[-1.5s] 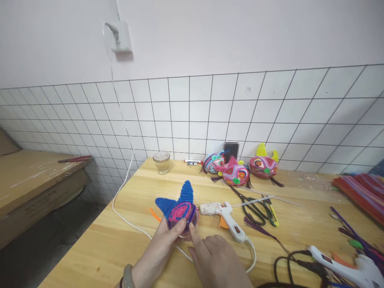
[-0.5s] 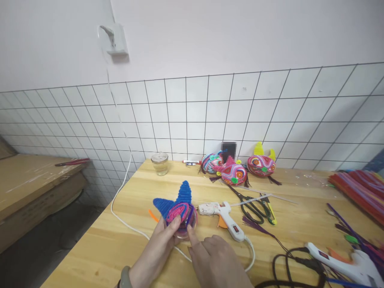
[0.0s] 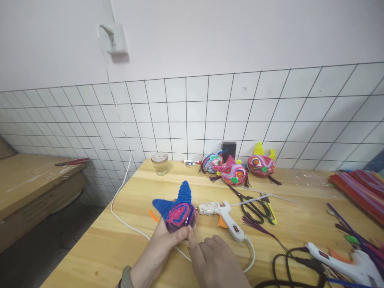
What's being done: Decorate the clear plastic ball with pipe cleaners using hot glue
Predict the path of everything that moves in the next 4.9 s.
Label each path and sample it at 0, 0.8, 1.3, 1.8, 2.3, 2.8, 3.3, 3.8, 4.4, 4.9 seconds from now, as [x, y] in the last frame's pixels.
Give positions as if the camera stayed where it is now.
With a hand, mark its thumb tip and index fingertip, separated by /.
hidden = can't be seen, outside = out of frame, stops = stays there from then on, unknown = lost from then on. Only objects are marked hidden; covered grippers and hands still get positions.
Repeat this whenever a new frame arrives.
clear plastic ball with blue ears and pink decoration: [180, 217] [179, 215] [176, 213] [182, 217] [180, 216] [180, 213] [191, 218] [207, 227] [195, 243] [179, 221]
purple pipe cleaner: [190, 218] [183, 255] [178, 248] [179, 253] [177, 253] [181, 250] [216, 250] [243, 191] [231, 257] [195, 187]
left hand: [186, 226]/[184, 208] [184, 222]/[182, 208] [180, 219]/[177, 205] [185, 227]/[182, 207] [183, 222]/[180, 205] [173, 209]/[181, 204] [188, 224]/[191, 214] [182, 222]/[187, 216] [194, 254]/[202, 225] [179, 219]/[184, 215]
right hand: [201, 247]/[188, 237] [188, 251]/[183, 237] [206, 224]/[208, 240] [212, 219]/[208, 223] [238, 216]/[240, 227] [222, 218]/[222, 215] [192, 234]/[193, 204] [225, 225]/[201, 205] [215, 254]/[198, 209] [227, 223]/[237, 230]

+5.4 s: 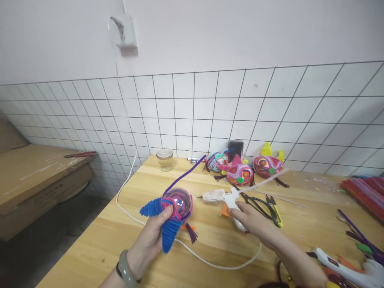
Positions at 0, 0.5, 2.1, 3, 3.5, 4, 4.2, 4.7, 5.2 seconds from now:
clear plastic ball with blue ears and pink decoration: [175, 207] [166, 203] hidden [180, 254] [183, 244] [187, 232] [188, 231] [189, 226] [190, 222]
white hot glue gun: [230, 199] [228, 194] [213, 213] [210, 208] stops
purple pipe cleaner: [184, 174] [184, 174] hidden [198, 273] [203, 263] [197, 255] stops
left hand: [174, 204]/[176, 201] [173, 203]/[167, 187] unknown
right hand: [228, 208]/[232, 215] [224, 206]/[234, 225] [225, 218]/[216, 207] [200, 261]/[191, 259] [208, 249]/[197, 243] [209, 241]/[199, 232] [208, 238]/[198, 230] [211, 236]/[199, 226] [210, 236]/[198, 226]

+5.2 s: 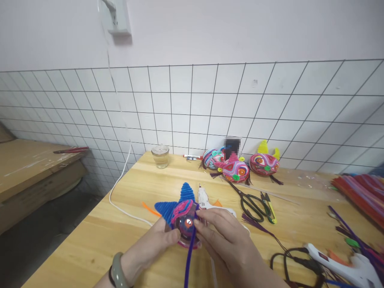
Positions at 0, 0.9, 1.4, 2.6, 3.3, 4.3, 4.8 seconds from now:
clear plastic ball with blue ears and pink decoration: [185, 221] [181, 216] [184, 221] [184, 225] [174, 211] [165, 201] [159, 195]
white hot glue gun: [206, 203] [206, 203] [206, 203] [206, 203] [206, 203] [211, 208] [223, 206]
purple pipe cleaner: [190, 254] [199, 254] [222, 248] [238, 205] [206, 241] [197, 196] [198, 209]
left hand: [179, 231]/[191, 207] [187, 236]/[194, 206] [189, 240]/[195, 213] [189, 242]/[197, 217] [180, 216]/[182, 206] [162, 195]/[168, 188] [147, 187]/[161, 181]
right hand: [204, 235]/[193, 225] [205, 238]/[188, 224] [210, 224]/[203, 215] [213, 205]/[206, 201] [206, 217]/[204, 210] [227, 216]/[215, 205] [214, 214]/[212, 218]

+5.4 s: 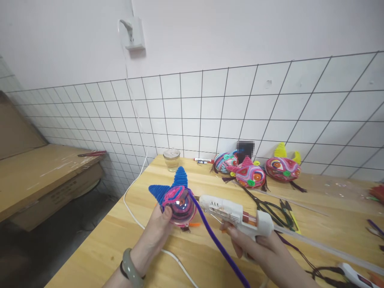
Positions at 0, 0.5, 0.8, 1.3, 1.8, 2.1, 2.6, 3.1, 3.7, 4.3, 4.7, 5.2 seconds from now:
purple pipe cleaner: [215, 238] [211, 237] [212, 241] [207, 250] [211, 247] [212, 247] [205, 249] [209, 249] [207, 248] [206, 248] [204, 246] [200, 246]
right hand: [227, 226]/[225, 236] [228, 224]/[232, 241] [228, 224]/[233, 244] [229, 224]/[235, 243] [228, 223]/[240, 247] [229, 224]/[244, 250] [229, 226]/[243, 252] [229, 227]/[246, 255] [228, 228]/[244, 253] [229, 229]/[242, 253] stops

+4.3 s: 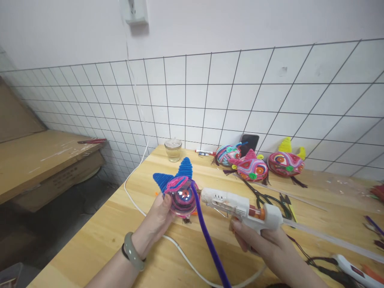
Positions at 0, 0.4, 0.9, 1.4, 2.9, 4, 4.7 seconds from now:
clear plastic ball with blue ears and pink decoration: [181, 195] [181, 195] [182, 193] [182, 193] [178, 191] [193, 206] [193, 207]
white hot glue gun: [243, 210] [242, 211] [241, 211] [239, 213] [219, 216] [217, 206] [217, 206]
purple pipe cleaner: [206, 235] [205, 234] [201, 233] [200, 231] [209, 227] [224, 229] [219, 234]
left hand: [168, 192]/[188, 181] [169, 192]/[189, 181] [169, 192]/[188, 183] [169, 192]/[189, 183] [171, 194]/[181, 179] [194, 221]/[200, 196] [193, 222]/[198, 198]
right hand: [231, 219]/[242, 241] [230, 219]/[239, 239] [230, 221]/[240, 241] [230, 222]/[240, 240] [232, 223]/[222, 216] [234, 268]/[217, 225] [229, 253]/[210, 232]

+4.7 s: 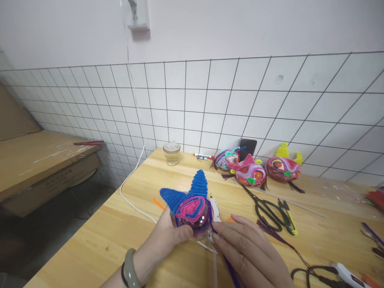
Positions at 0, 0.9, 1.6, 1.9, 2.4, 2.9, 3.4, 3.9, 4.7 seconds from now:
purple pipe cleaner: [218, 242] [219, 251] [220, 257] [220, 259] [219, 258] [220, 259] [219, 259] [220, 259] [218, 257]
right hand: [229, 263]/[210, 241] [225, 261]/[207, 240] [225, 259]/[210, 243] [225, 258]/[209, 243] [224, 252]/[209, 242] [223, 252]/[211, 243] [221, 251]/[211, 245] [222, 245]/[212, 243] [227, 244]/[210, 238]

